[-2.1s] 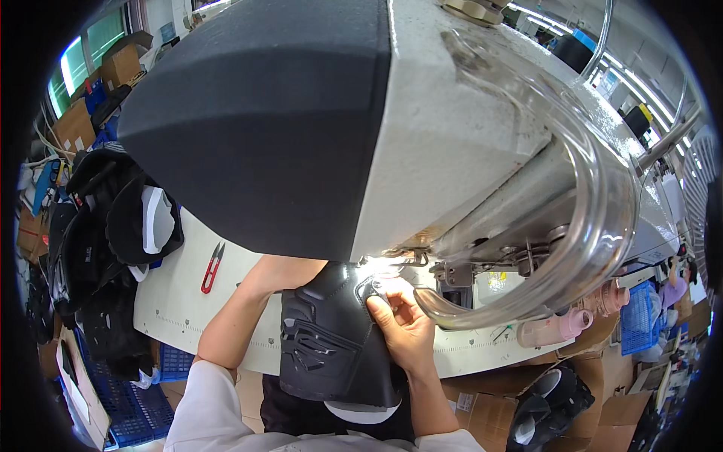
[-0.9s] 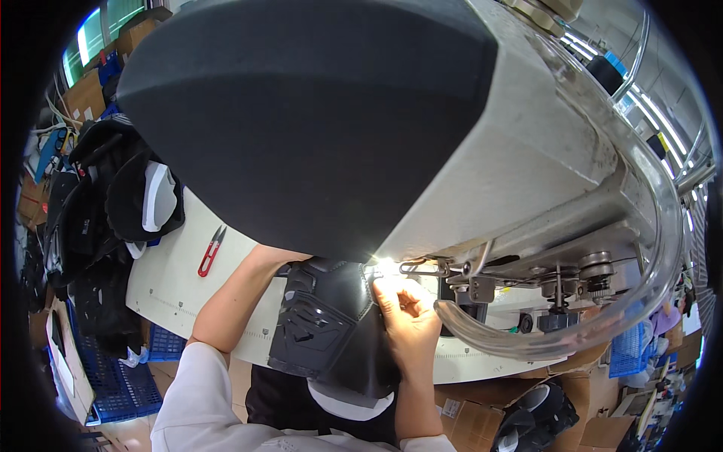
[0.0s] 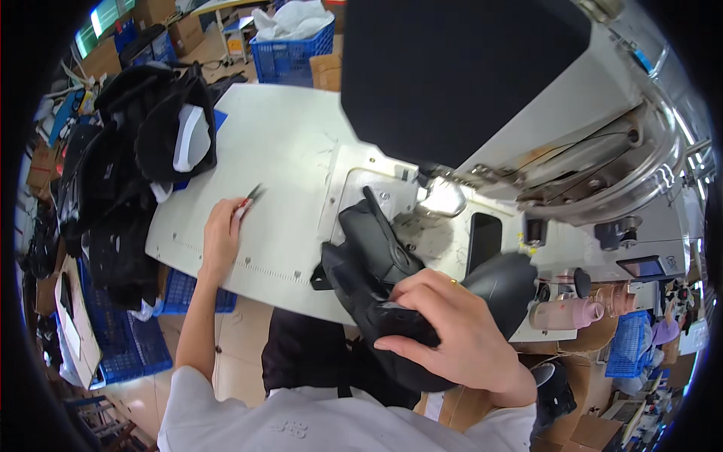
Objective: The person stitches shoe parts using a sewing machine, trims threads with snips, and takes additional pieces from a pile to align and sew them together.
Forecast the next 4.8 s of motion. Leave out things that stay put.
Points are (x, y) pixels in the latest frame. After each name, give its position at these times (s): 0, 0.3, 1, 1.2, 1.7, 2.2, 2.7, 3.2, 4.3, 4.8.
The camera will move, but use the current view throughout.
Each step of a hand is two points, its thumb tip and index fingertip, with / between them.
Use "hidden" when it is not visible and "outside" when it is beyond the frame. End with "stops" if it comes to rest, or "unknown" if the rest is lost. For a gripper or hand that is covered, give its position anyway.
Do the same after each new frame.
black shoe upper with white lining: (401, 288) (404, 288) (404, 296) (404, 295) (402, 293) (399, 294) (407, 302) (503, 368) hidden hidden
red thread snips: (245, 205) (267, 279) (297, 322) (303, 325) (285, 277) (327, 230) (377, 289) (277, 215) (263, 201) (263, 201)
black shoe upper with white lining: (104, 175) (104, 175) (104, 175) (104, 175) (104, 175) (104, 175) (104, 175) (104, 175) (104, 175) (35, 219)
left hand: (239, 216)/(244, 200) (270, 281)/(276, 259) (290, 326)/(295, 314) (296, 329)/(299, 319) (283, 285)/(295, 266) (319, 234)/(334, 222) (363, 295)/(384, 276) (277, 218)/(282, 206) (105, 184)/(91, 154) unknown
right hand: (384, 342)/(408, 311) (363, 338)/(361, 330) (361, 343)/(357, 330) (358, 342)/(356, 329) (378, 351)/(373, 339) (376, 357)/(377, 352) (453, 310)/(468, 302) (546, 378)/(558, 372) (637, 358)/(642, 353) (549, 316)/(548, 303)

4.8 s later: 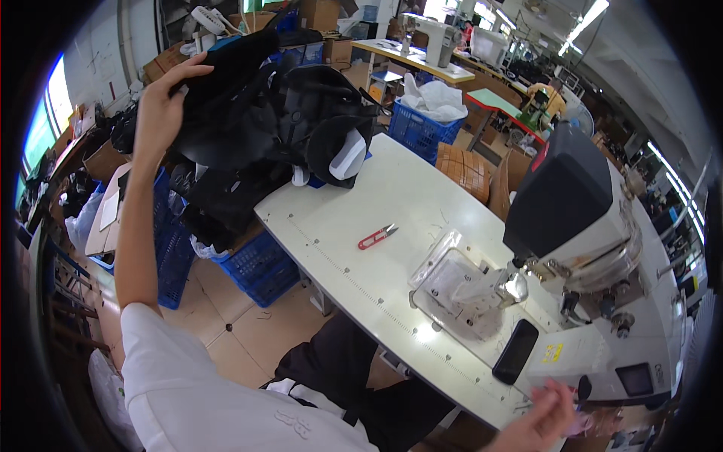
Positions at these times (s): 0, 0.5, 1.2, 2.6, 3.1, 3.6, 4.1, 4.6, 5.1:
black shoe upper with white lining: (226, 102) (379, 297) (444, 328) (437, 329) (436, 327) (435, 328) (454, 342) (454, 344) (454, 328)
left hand: (178, 93)/(205, 66) (325, 288)/(363, 279) (473, 260)/(480, 274) (464, 250)/(470, 249) (467, 250)/(472, 249) (473, 246)/(478, 247) (464, 264)/(469, 266) (479, 371)/(503, 314) (451, 324)/(497, 317)
right hand: (555, 391)/(556, 384) (340, 339)/(361, 318) (471, 336)/(472, 326) (457, 328)/(474, 306) (463, 326)/(473, 310) (463, 320)/(474, 311) (492, 341)/(499, 331) (486, 328)/(488, 326) (486, 315)/(487, 311)

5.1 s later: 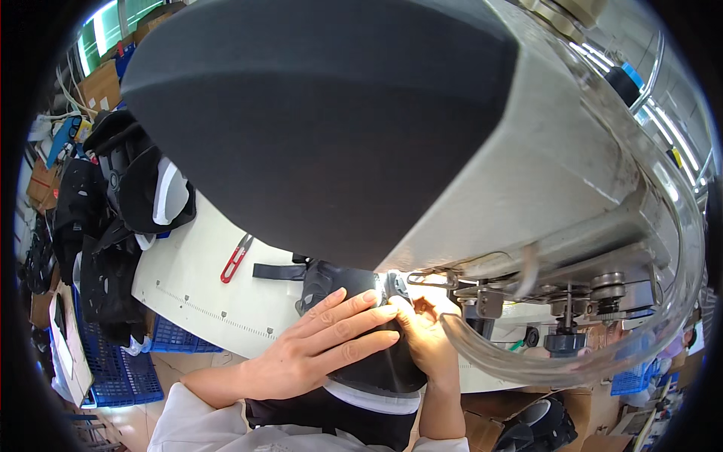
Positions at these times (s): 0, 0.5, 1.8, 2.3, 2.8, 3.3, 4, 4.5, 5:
black shoe upper with white lining: (361, 333) (345, 337) (328, 315) (326, 314) (324, 314) (366, 324) (356, 321) (342, 318) (334, 309)
left hand: (342, 346)/(392, 327) (312, 323)/(359, 319) (308, 308)/(309, 254) (308, 301)/(315, 246) (305, 302)/(312, 248) (373, 360)/(345, 309) (354, 340)/(342, 289) (324, 307)/(336, 260) (313, 285)/(329, 240)
right hand: (396, 300)/(395, 294) (381, 301)/(386, 299) (362, 314)/(393, 291) (362, 309)/(394, 286) (360, 309)/(392, 286) (406, 309)/(408, 289) (398, 305)/(408, 282) (385, 299)/(402, 281) (382, 294)/(405, 274)

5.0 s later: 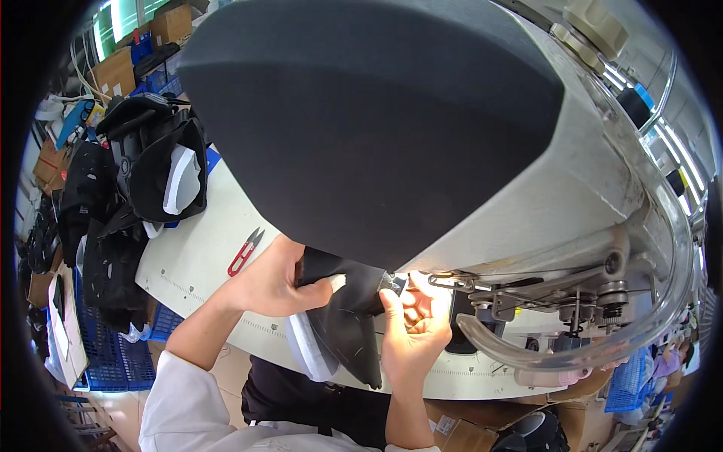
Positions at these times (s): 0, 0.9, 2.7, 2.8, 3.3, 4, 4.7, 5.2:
black shoe upper with white lining: (339, 307) (319, 295) (340, 319) (335, 315) (339, 321) (339, 318) (346, 312) (346, 316)
left hand: (320, 283)/(338, 239) (330, 236)/(350, 228) (334, 283)/(336, 277) (351, 280)/(352, 278) (385, 292)/(353, 279) (366, 254)/(360, 251) (361, 252)/(368, 248) (378, 301)/(359, 286)
right hand: (387, 296)/(411, 277) (377, 295)/(405, 278) (372, 309)/(375, 299) (352, 306)/(357, 290) (362, 321)/(373, 306) (364, 319)/(373, 303) (402, 310)/(401, 301) (368, 346)/(360, 336)

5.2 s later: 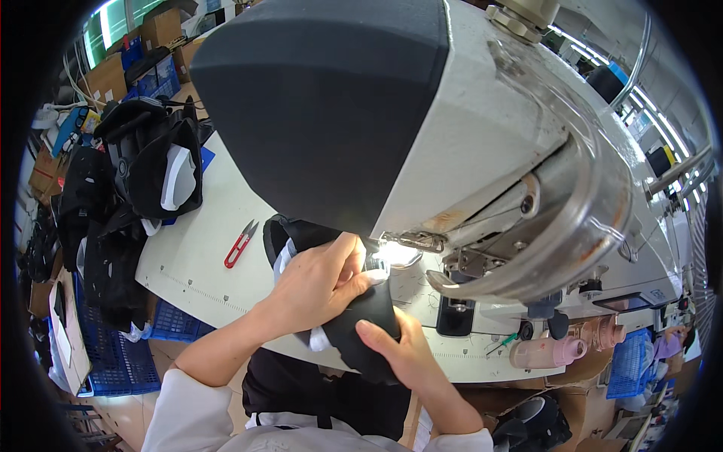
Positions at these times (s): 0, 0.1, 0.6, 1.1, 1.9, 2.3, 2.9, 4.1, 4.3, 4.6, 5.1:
black shoe upper with white lining: (339, 296) (337, 295) (338, 295) (338, 294) (342, 288) (341, 283) (340, 282) (257, 268) (280, 282) (291, 325) (314, 295)
left hand: (369, 281)/(350, 267) (382, 285)/(356, 266) (363, 272)/(356, 251) (361, 260)/(357, 253) (349, 240)/(355, 232) (356, 242)/(359, 243) (353, 257)/(351, 251) (174, 328)/(219, 297) (250, 355)/(260, 374) (219, 285)/(240, 285) (330, 227)/(332, 215)
right hand: (361, 324)/(354, 317) (352, 327)/(349, 314) (358, 326)/(353, 315) (363, 312)/(353, 308) (358, 292)/(347, 297) (366, 285)/(344, 289) (368, 283)/(352, 285) (285, 326)/(306, 308) (306, 326)/(328, 318) (292, 353)/(321, 350) (371, 286)/(376, 271)

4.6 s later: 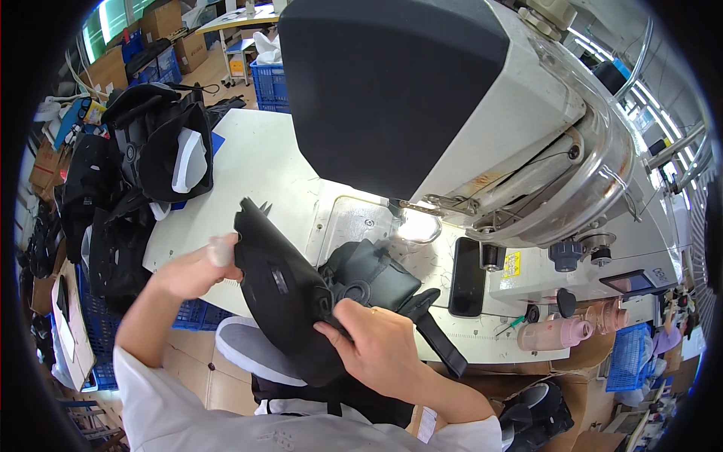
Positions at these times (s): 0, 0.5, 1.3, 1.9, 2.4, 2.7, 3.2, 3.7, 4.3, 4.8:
black shoe upper with white lining: (316, 299) (337, 272) (335, 245) (336, 251) (337, 254) (340, 252) (341, 253) (337, 251) (344, 249) (371, 238)
left hand: (247, 258)/(262, 262) (355, 203)/(356, 193) (287, 129)/(289, 128) (364, 243)/(346, 232) (385, 232)/(363, 223) (375, 229)/(345, 227) (381, 227)/(354, 234) (379, 222)/(368, 221) (393, 215)/(387, 207) (346, 200)/(359, 178)
right hand: (316, 329)/(347, 325) (392, 263)/(396, 249) (387, 253)/(393, 252) (371, 261)/(373, 269) (378, 264)/(377, 261) (385, 261)/(384, 258) (382, 262)/(382, 255) (379, 259)/(379, 258) (390, 249)/(391, 244) (395, 288)/(392, 273)

